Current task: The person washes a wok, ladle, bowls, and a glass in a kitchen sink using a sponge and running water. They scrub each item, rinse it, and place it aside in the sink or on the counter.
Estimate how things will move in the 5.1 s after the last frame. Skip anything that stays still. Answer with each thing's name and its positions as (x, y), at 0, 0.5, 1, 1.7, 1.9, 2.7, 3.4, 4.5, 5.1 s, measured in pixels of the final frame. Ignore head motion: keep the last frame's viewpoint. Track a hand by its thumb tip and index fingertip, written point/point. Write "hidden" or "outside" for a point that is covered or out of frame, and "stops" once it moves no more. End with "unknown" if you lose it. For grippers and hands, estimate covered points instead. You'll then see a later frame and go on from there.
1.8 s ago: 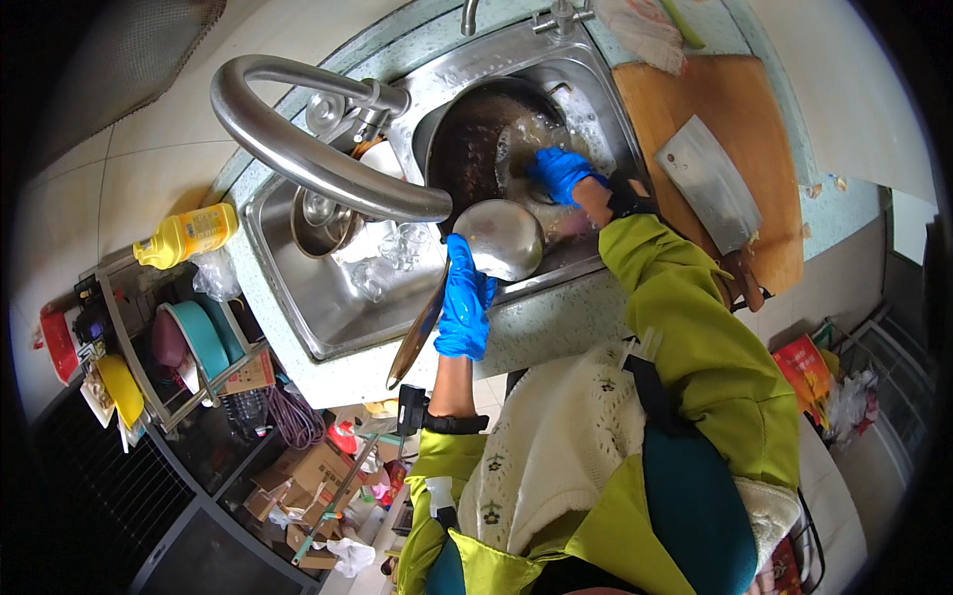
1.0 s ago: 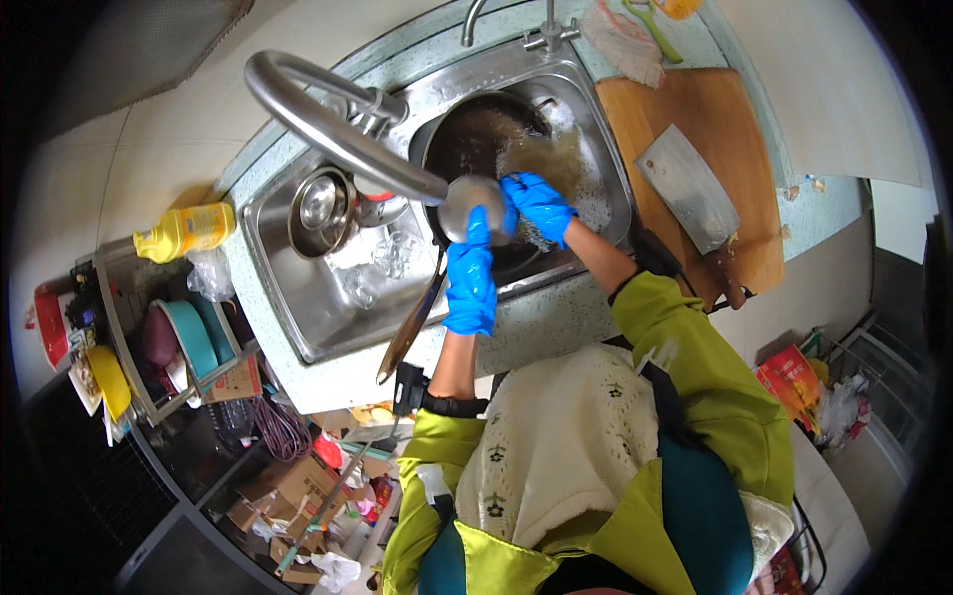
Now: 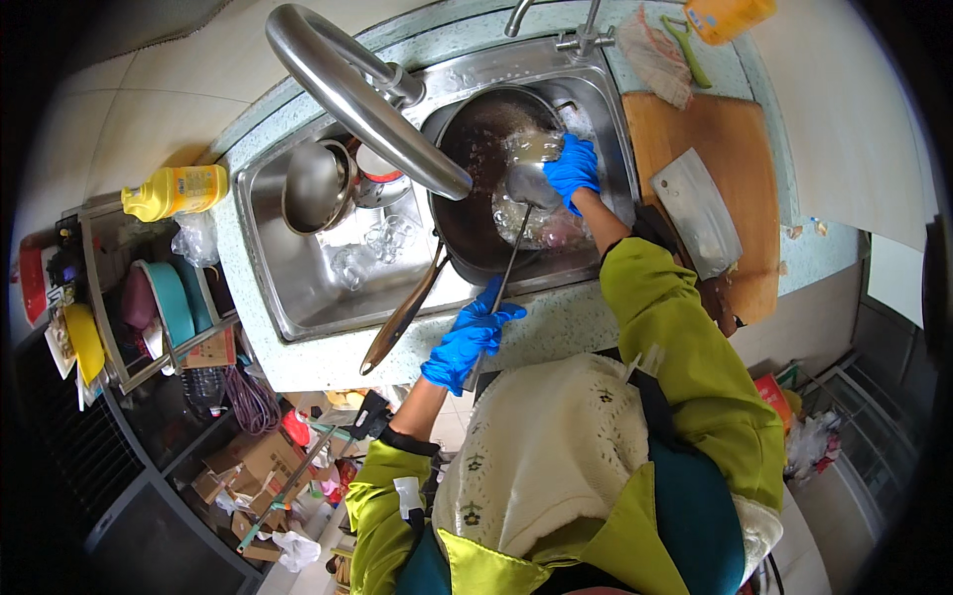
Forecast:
long-handled steel ladle: (523, 226) (521, 236) (516, 237) (513, 236) (514, 235) (516, 234) (481, 221) (370, 195) (486, 233)
steel wool scrubber: (551, 152) (532, 186) hidden hidden hidden (528, 194) (560, 163) stops
small pink dishcloth: (558, 234) (558, 234) (558, 234) (558, 234) hidden hidden (548, 214) (488, 250) (560, 209)
left hand: (502, 318)/(502, 284) (503, 300)/(516, 296) (501, 294)/(510, 301) (495, 293)/(506, 299) (496, 296)/(507, 299) (491, 302)/(499, 288) (469, 302)/(478, 276) (448, 254)/(477, 244) (472, 330)/(472, 291)
right hand: (552, 161)/(563, 139) (532, 194)/(528, 177) (537, 177)/(535, 169) (534, 172)/(532, 171) (518, 180)/(514, 177) (525, 181)/(522, 181) (547, 205)/(548, 198) (482, 245)/(484, 249) (555, 202)/(557, 191)

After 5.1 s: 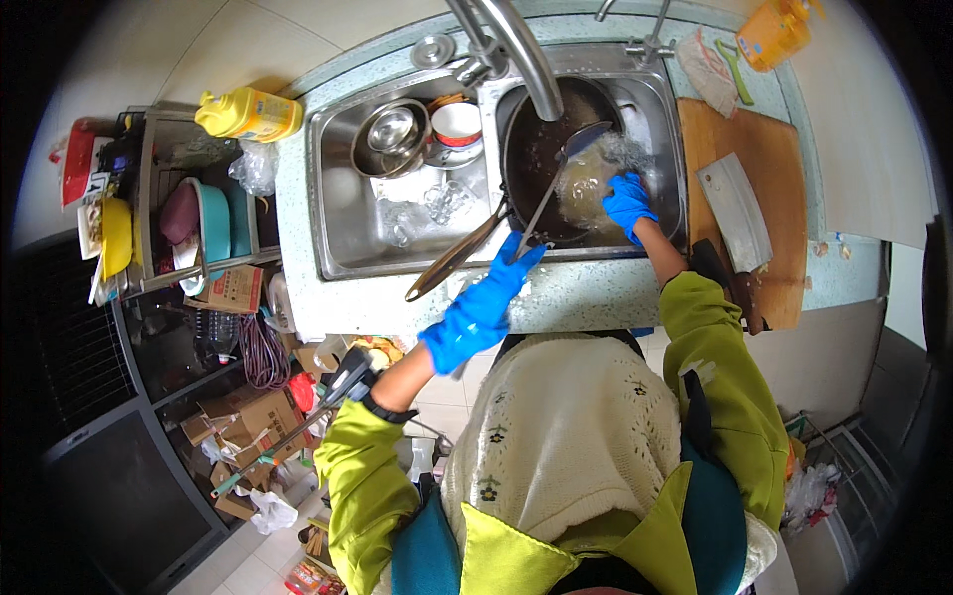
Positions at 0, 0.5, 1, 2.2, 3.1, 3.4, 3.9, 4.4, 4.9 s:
long-handled steel ladle: (551, 189) (318, 203) (354, 204) (351, 214) stops
steel wool scrubber: (627, 152) (627, 152) (627, 152) (627, 152) (627, 152) (627, 152) (627, 152) (593, 136) hidden
small pink dishcloth: (614, 190) (604, 171) (576, 189) (555, 222) (520, 227) (606, 168) (641, 133) (630, 214) (630, 214)
left hand: (524, 276)/(527, 244) (341, 285)/(334, 253) (345, 265)/(347, 240) (461, 273)/(450, 243) (464, 270)/(450, 247) (465, 270)/(449, 249) (469, 267)/(448, 244) (467, 269)/(448, 247) (464, 272)/(447, 253)
right hand: (606, 195)/(609, 186) (601, 184)/(602, 181) (579, 200)/(575, 186) (562, 224)/(555, 213) (525, 227)/(515, 223) (601, 178)/(603, 168) (634, 114)/(636, 100) (591, 155)/(609, 139) (600, 183)/(598, 184)

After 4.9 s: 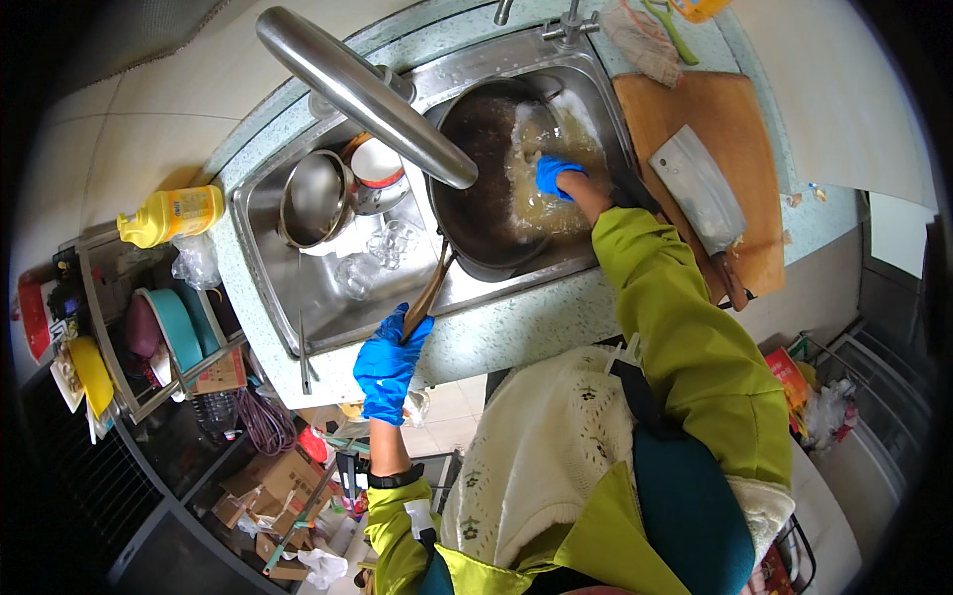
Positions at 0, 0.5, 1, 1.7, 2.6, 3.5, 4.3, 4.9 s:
dark wok with long brown handle: (497, 176) (503, 176) (502, 177) (509, 182) (516, 179) (506, 174) stops
left hand: (426, 327)/(404, 310) (423, 327)/(403, 312) (426, 327)/(404, 310) (436, 331)/(410, 334) stops
right hand: (545, 179)/(544, 179) (539, 206)/(531, 191) (537, 192)/(522, 179) (480, 172)/(486, 162) (497, 170)/(505, 159) (500, 237)/(501, 232) (517, 203)/(516, 194) (507, 247)/(505, 244)

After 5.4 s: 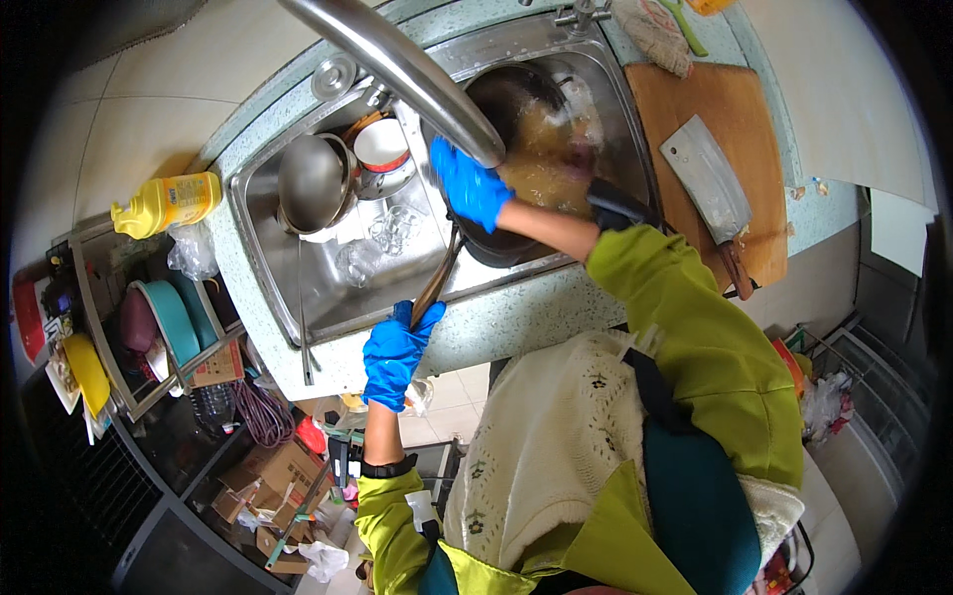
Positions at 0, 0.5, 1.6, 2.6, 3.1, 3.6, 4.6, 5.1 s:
dark wok with long brown handle: (512, 161) (511, 159) (509, 157) (496, 163) (480, 196) (512, 190) (408, 331) (407, 347)
small pink dishcloth: (578, 155) (578, 155) (578, 155) (602, 195) (609, 207) (594, 209) (573, 212) (530, 217)
left hand: (440, 313)/(412, 317) (434, 314)/(408, 323) (435, 315)/(410, 322) (477, 344)/(470, 341) (479, 428)/(474, 413) (499, 389)/(496, 393) (466, 487)/(461, 487) (463, 489)/(457, 485)
right hand: (442, 161)/(444, 141) (542, 151)/(549, 138) (446, 157)/(460, 135) (571, 200)/(569, 190) (565, 170)/(563, 151) (565, 152)/(562, 142) (556, 180)/(554, 168) (521, 72)/(523, 77)

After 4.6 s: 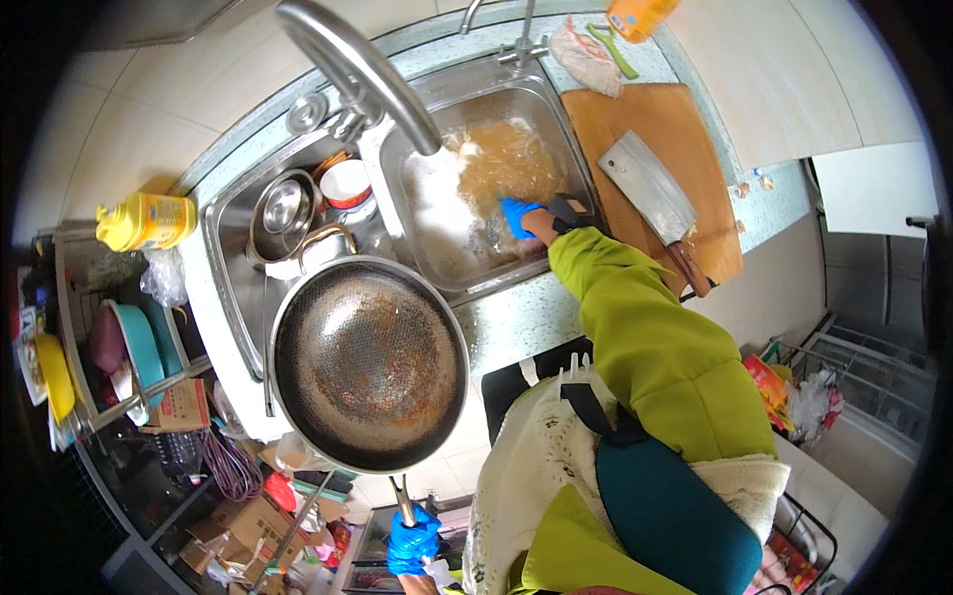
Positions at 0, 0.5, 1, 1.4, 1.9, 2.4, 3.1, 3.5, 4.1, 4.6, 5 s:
dark wok with long brown handle: (369, 363) (364, 380) (362, 382) (358, 381) (355, 382) (355, 382) (355, 383) (355, 384) (345, 379) (458, 217) (488, 189)
steel wool scrubber: (496, 231) (496, 231) (496, 231) (496, 231) (473, 167) (373, 77) (382, 75) stops
small pink dishcloth: (527, 244) (486, 248) (430, 254) (559, 217) (512, 201) (479, 149) (425, 72) stops
round metal drain stopper: hidden hidden hidden hidden hidden hidden hidden (479, 193) (469, 123) (458, 46) (458, 46)
left hand: (438, 523)/(432, 524) (435, 527)/(428, 524) (422, 517)/(418, 514) (424, 514)/(423, 509) (429, 511)/(430, 508) (432, 508)/(430, 505) (436, 507)/(434, 505) (435, 507)/(434, 505) (453, 512)/(443, 517) (482, 387)/(467, 387) (490, 333)/(471, 339)
right hand: (510, 219)/(508, 208) (474, 116)/(476, 122) (426, 261)/(422, 262) (556, 222)/(543, 210) (485, 185)/(478, 180) (392, 79)/(371, 64) (505, 204)/(506, 204) (487, 196)/(490, 194) (475, 77)/(469, 62) (556, 125)/(548, 116) (463, 163)/(451, 161)

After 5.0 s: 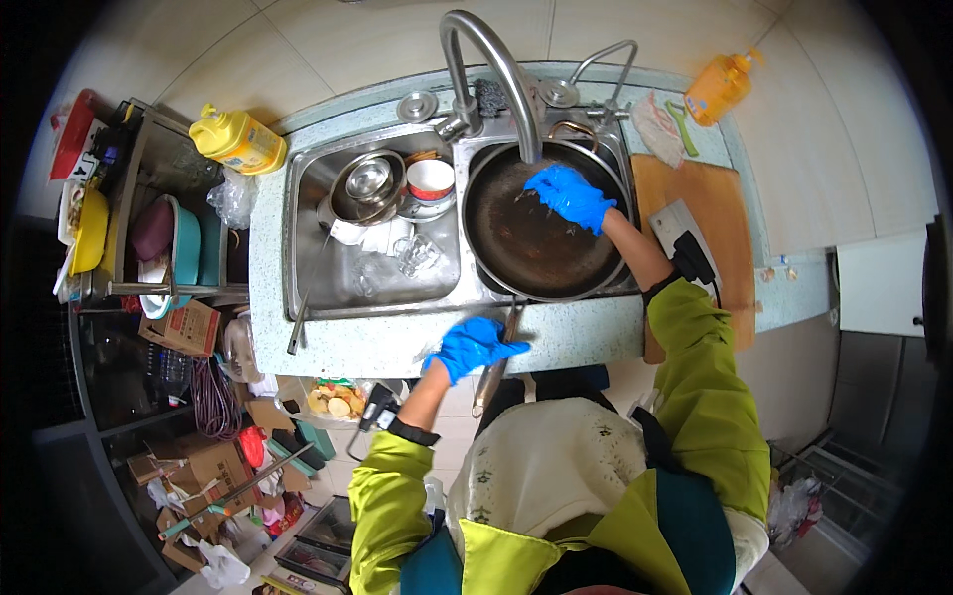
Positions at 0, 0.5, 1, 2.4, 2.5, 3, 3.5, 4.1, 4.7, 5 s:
left hand: (522, 336)/(502, 340) (456, 132)/(450, 135) (517, 169)/(525, 164) (525, 188)/(539, 192) (531, 202)/(542, 204) (532, 221)/(539, 219) (542, 157)/(559, 154) (471, 194)/(480, 199) (529, 191)/(541, 195) (427, 152)/(437, 157)
right hand: (539, 188)/(530, 184) (526, 226)/(518, 211) (526, 192)/(524, 189) (513, 183)/(517, 182) (525, 191)/(529, 186) (557, 221)/(544, 203) (530, 230)/(530, 224) (508, 198)/(497, 184) (586, 219)/(580, 207) (524, 210)/(517, 202)

